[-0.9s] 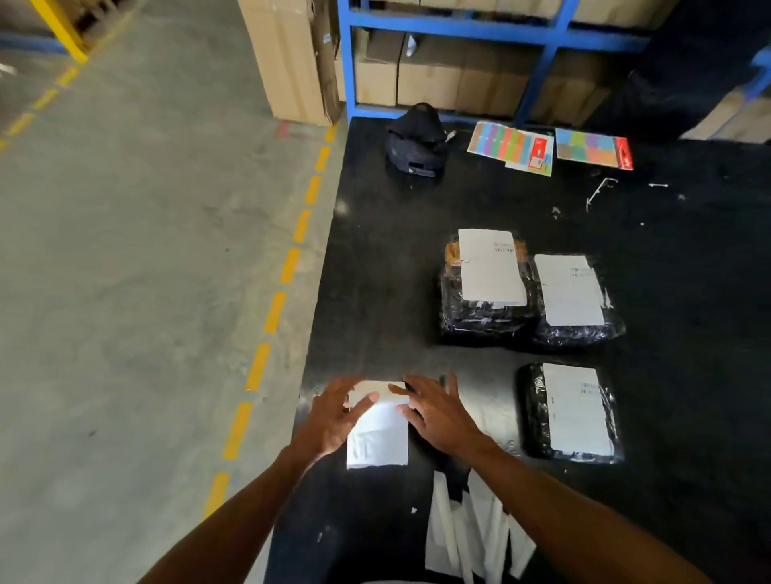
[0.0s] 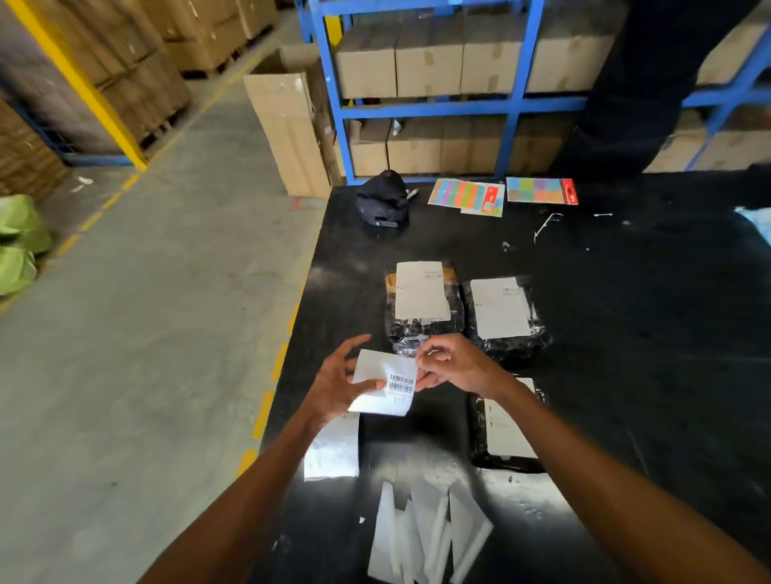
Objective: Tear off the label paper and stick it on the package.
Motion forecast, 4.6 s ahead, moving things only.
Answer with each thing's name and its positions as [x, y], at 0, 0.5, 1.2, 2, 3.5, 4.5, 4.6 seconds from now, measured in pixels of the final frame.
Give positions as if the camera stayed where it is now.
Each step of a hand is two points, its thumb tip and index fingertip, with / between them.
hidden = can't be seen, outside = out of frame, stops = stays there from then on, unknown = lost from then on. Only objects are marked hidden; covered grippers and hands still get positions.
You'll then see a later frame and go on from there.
white shipping label: [384, 383] [436, 392] [533, 419] [510, 364] [513, 417] stops
left hand: [381, 390]/[369, 344] [435, 392]/[426, 345] [490, 376]/[493, 386] [492, 352]/[493, 363] [490, 397]/[479, 413] [490, 393]/[481, 408] [491, 393]/[482, 407]
right hand: [418, 363]/[420, 367] [475, 382]/[476, 388] [492, 382]/[493, 386] [504, 377]/[498, 356] [532, 408]/[549, 430] [541, 404]/[553, 420] [542, 401]/[546, 414]

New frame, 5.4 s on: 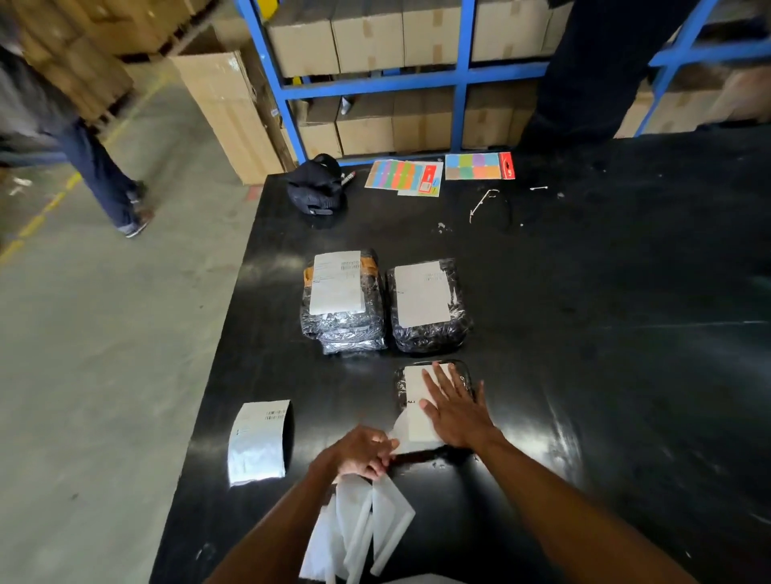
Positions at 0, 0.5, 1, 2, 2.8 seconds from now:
white shipping label: [428, 402] [434, 404] [434, 404] [438, 330] [422, 276]
black plastic-wrapped package: [434, 408] [434, 408] [434, 408] [439, 333] [424, 288]
translucent label backing paper: [406, 435] [340, 476] [370, 464] stops
left hand: [381, 453]/[379, 466] [317, 468]/[308, 484] [351, 443]/[341, 417] [407, 356]/[413, 354] [409, 316]/[394, 286]
right hand: [423, 398]/[426, 368] [422, 444]/[423, 411] [444, 426]/[457, 393] [462, 355]/[478, 316] [438, 300]/[453, 267]

